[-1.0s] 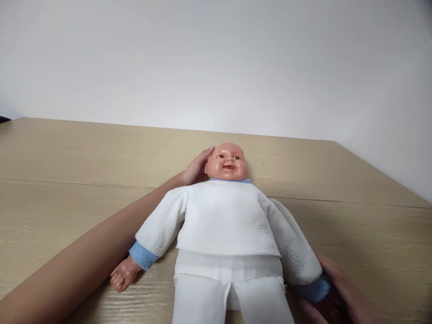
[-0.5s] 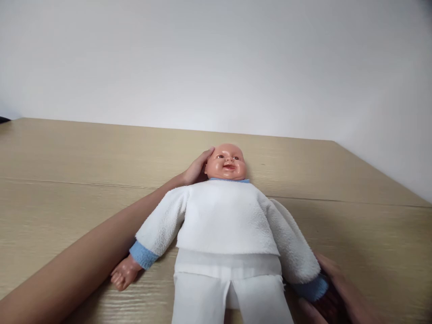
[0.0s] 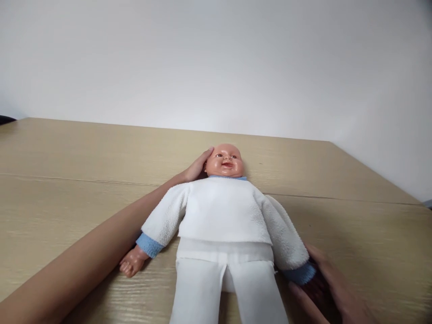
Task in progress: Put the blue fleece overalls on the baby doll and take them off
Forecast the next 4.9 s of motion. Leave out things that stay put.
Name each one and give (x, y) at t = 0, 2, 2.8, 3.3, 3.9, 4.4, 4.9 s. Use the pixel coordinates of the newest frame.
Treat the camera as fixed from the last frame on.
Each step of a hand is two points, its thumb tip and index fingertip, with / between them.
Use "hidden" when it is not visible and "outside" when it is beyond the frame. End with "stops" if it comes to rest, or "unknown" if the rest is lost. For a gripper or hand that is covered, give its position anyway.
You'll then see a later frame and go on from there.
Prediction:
left hand: (214, 147)/(231, 159) outside unknown
right hand: (294, 286)/(290, 244) outside unknown

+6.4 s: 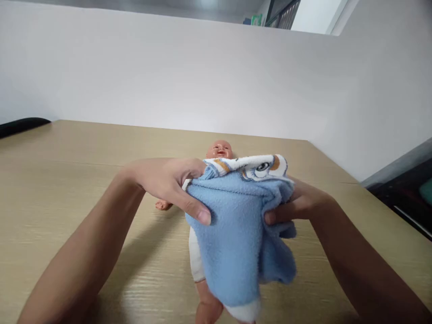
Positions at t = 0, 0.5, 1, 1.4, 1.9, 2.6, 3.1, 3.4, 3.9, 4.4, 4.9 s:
blue fleece overalls: (241, 227) (249, 219) (251, 209) (259, 228) (248, 290) (230, 266) (229, 261) (221, 285) (218, 280) (219, 259) (227, 254)
left hand: (207, 228)/(211, 201) (235, 185)/(233, 185) (215, 200)/(199, 196) (241, 185)/(229, 210) outside/(227, 320) (211, 248)/(214, 239) (209, 248)/(208, 236) (199, 273)/(197, 265) (198, 271)/(199, 270) (190, 252)/(191, 236) (193, 252)/(194, 235)
right hand: (264, 228)/(248, 208) (281, 268)/(248, 242) (276, 210)/(248, 202) (296, 215)/(281, 231) (244, 283)/(241, 285) (232, 254)/(232, 255) (230, 247)/(237, 249) (219, 278)/(224, 269) (220, 278)/(218, 258) (223, 266)/(221, 256) (244, 234)/(240, 224)

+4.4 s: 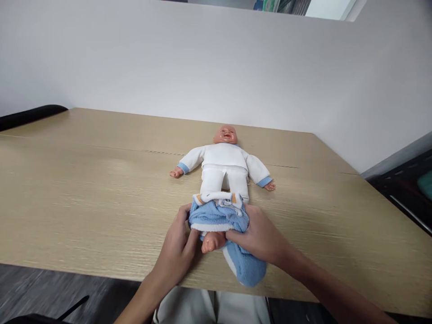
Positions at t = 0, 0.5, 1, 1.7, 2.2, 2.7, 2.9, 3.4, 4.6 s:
blue fleece overalls: (224, 225) (231, 221) (236, 224) (239, 226) (237, 220) (235, 216) (236, 214) (236, 213) (238, 241)
left hand: (200, 218)/(201, 207) (203, 217)/(203, 206) (240, 215)/(226, 201) (239, 217)/(248, 213) (244, 208)/(249, 213) (227, 222)/(240, 215) (235, 214)/(241, 217) (238, 222)/(250, 212) (233, 242)/(230, 229)
right hand: (227, 231)/(226, 223) (246, 205)/(243, 199) (249, 203)/(237, 191) (263, 230)/(253, 227) (265, 221)/(245, 225) (258, 208)/(245, 218) (272, 237)/(251, 229) (251, 203)/(245, 196) (254, 256)/(257, 256)

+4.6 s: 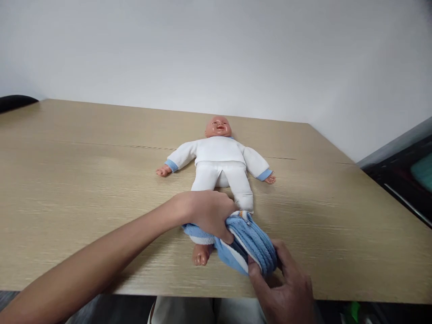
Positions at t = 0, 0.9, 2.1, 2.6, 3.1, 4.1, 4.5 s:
blue fleece overalls: (236, 240) (235, 239) (225, 216) (224, 214) (222, 208) (222, 195) (218, 198)
left hand: (231, 243)/(228, 228) (232, 242)/(237, 208) (198, 207)/(196, 202) (200, 228)/(205, 211) (197, 181)/(200, 184) (202, 154)/(201, 160) (200, 160)/(204, 164)
right hand: (254, 255)/(257, 255) (254, 245)/(251, 244) (257, 199)/(254, 201) (247, 185)/(244, 186) (247, 182)/(245, 184) (247, 166)/(247, 168) (245, 166)/(238, 167)

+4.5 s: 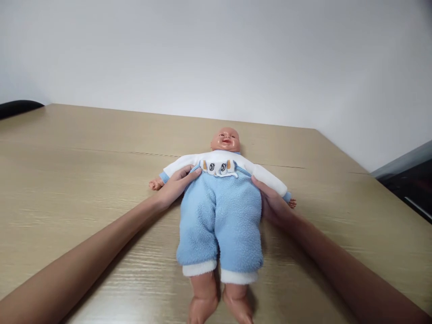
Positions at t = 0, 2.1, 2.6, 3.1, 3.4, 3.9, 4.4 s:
blue fleece overalls: (221, 212) (226, 208) (228, 208) (229, 210) (226, 213) (228, 217) (229, 217)
left hand: (202, 170)/(206, 173) (201, 181)/(201, 178) (200, 180)/(202, 171) (203, 179)/(200, 175) (191, 175)/(192, 175) (198, 168)/(198, 172) (196, 165)/(198, 169)
right hand: (251, 177)/(242, 177) (249, 184)/(247, 188) unknown

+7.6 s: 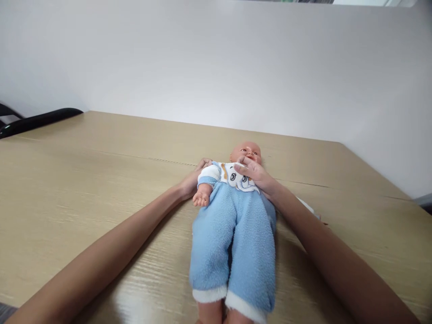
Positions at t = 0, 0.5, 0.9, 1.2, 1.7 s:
right hand: (234, 166)/(240, 166) (237, 164)/(243, 166) (237, 164)/(243, 166) (234, 164)/(240, 165) (283, 199)/(284, 195)

